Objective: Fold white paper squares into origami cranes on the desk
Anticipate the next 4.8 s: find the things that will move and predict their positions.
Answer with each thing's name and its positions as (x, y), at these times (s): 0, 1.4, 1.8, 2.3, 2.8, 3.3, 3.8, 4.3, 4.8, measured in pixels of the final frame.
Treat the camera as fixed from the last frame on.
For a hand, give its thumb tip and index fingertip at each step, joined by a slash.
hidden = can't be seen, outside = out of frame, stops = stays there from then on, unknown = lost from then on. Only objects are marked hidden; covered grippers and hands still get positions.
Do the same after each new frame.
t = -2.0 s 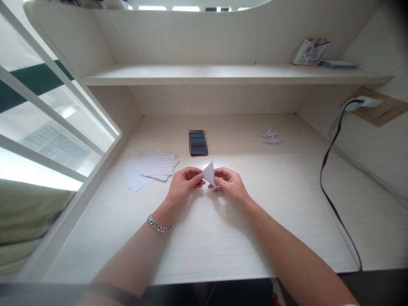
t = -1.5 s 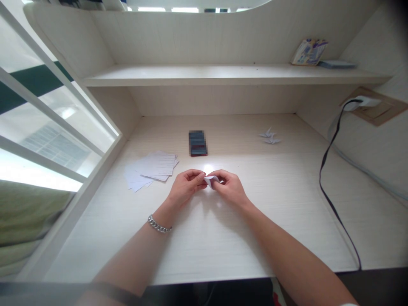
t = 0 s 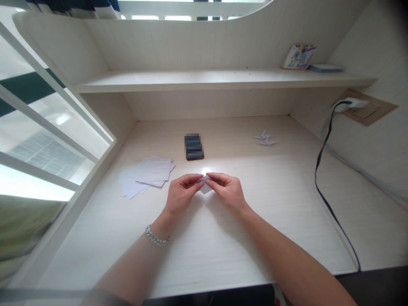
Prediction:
left hand: (204, 184)/(203, 176) (206, 185)/(204, 178) (206, 185)/(204, 177) (205, 185)/(205, 178) (205, 185)/(203, 177) (210, 189)/(206, 180) (206, 184)/(208, 183) (213, 189)/(210, 190) (213, 190)/(211, 189)
right hand: (208, 182)/(207, 175) (207, 182)/(207, 178) (208, 181)/(206, 178) (208, 182)/(207, 178) (208, 182)/(208, 179) (211, 179)/(213, 178) (213, 176)/(217, 177) (216, 173)/(220, 175) (215, 174)/(219, 175)

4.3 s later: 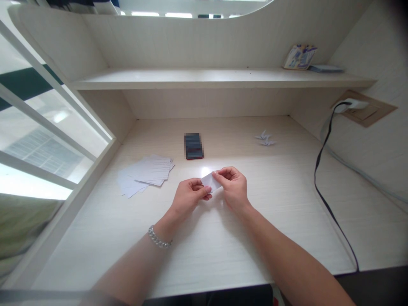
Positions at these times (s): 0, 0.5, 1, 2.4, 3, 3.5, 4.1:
folded white origami paper: (211, 182) (211, 182) (212, 181) (213, 180) (211, 181) (207, 185) (202, 176)
left hand: (213, 189)/(210, 189) (213, 189)/(211, 189) (215, 192)/(211, 190) (218, 199)/(213, 200) (216, 192)/(215, 192) (211, 186)/(211, 189) (205, 180)/(206, 182)
right hand: (216, 173)/(220, 174) (215, 173)/(219, 174) (217, 172)/(221, 173) (218, 171)/(222, 173) (216, 173)/(220, 174) (212, 176)/(215, 173) (207, 180)/(208, 184)

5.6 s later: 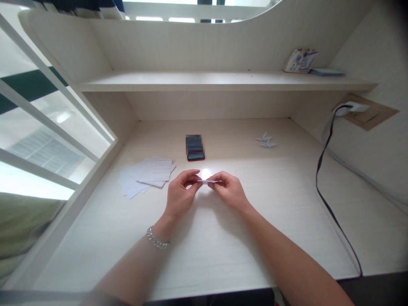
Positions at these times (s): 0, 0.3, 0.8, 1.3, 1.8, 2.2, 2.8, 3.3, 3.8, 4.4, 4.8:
left hand: (202, 183)/(200, 172) (203, 184)/(201, 173) (203, 182)/(202, 179) (204, 182)/(203, 181) (204, 182)/(204, 181) (204, 182)/(204, 182) (204, 183)/(205, 183) (204, 183)/(205, 184) (203, 182)/(203, 183) stops
right hand: (210, 183)/(210, 182) (208, 185)/(206, 182) (207, 185)/(207, 182) (207, 184)/(205, 180) (209, 184)/(201, 180) (210, 185)/(201, 182) (210, 185)/(202, 183) (209, 186)/(201, 183) (209, 186)/(203, 184) (212, 182)/(209, 180) (211, 183)/(209, 182)

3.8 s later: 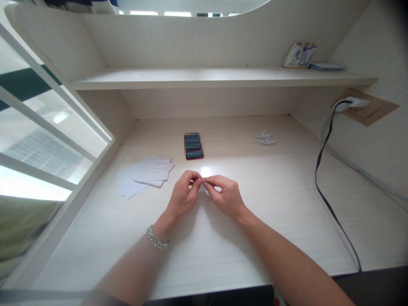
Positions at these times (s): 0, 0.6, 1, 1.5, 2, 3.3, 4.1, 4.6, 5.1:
folded white origami paper: (203, 184) (205, 180) (206, 177) (205, 172) (205, 173) (206, 176) (205, 182) (202, 190) (203, 189)

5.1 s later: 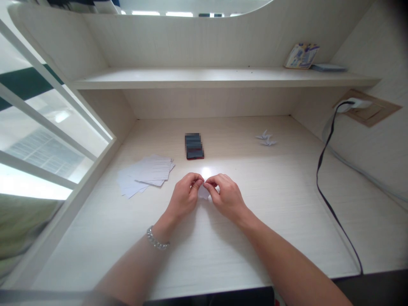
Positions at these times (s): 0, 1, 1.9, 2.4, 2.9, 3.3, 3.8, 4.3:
folded white origami paper: (203, 190) (206, 190) (206, 183) (206, 179) (205, 186) (204, 190) (203, 192) (204, 195)
left hand: (202, 181)/(204, 183) (206, 185)/(201, 174) (205, 184)/(204, 181) (207, 185)/(205, 181) (204, 183)/(202, 182) (202, 184)/(202, 183) (200, 187)/(202, 185) (201, 189)/(203, 189)
right hand: (208, 186)/(206, 187) (210, 180)/(206, 182) (210, 178)/(209, 181) (208, 180)/(209, 179) (207, 181)/(206, 183) (206, 185)/(204, 186) (208, 189)/(203, 183) (206, 186)/(202, 187)

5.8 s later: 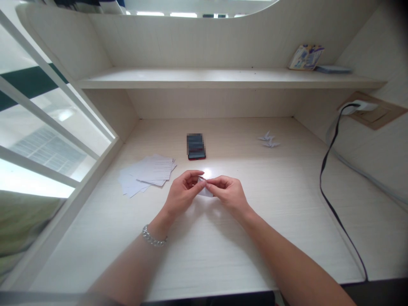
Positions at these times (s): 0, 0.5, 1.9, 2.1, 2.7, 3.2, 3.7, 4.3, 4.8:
left hand: (204, 183)/(204, 174) (204, 184)/(203, 180) (204, 185)/(201, 176) (204, 184)/(201, 177) (204, 183)/(202, 177) (203, 181)/(197, 174) (203, 181)/(197, 174) (206, 185)/(200, 177) (200, 179)/(191, 171)
right hand: (208, 185)/(206, 183) (207, 188)/(205, 186) (206, 191)/(204, 189) (205, 190)/(203, 189) (205, 189)/(205, 194) (207, 188)/(207, 195) (208, 187)/(207, 192) (208, 189)/(207, 193) (213, 192)/(215, 196)

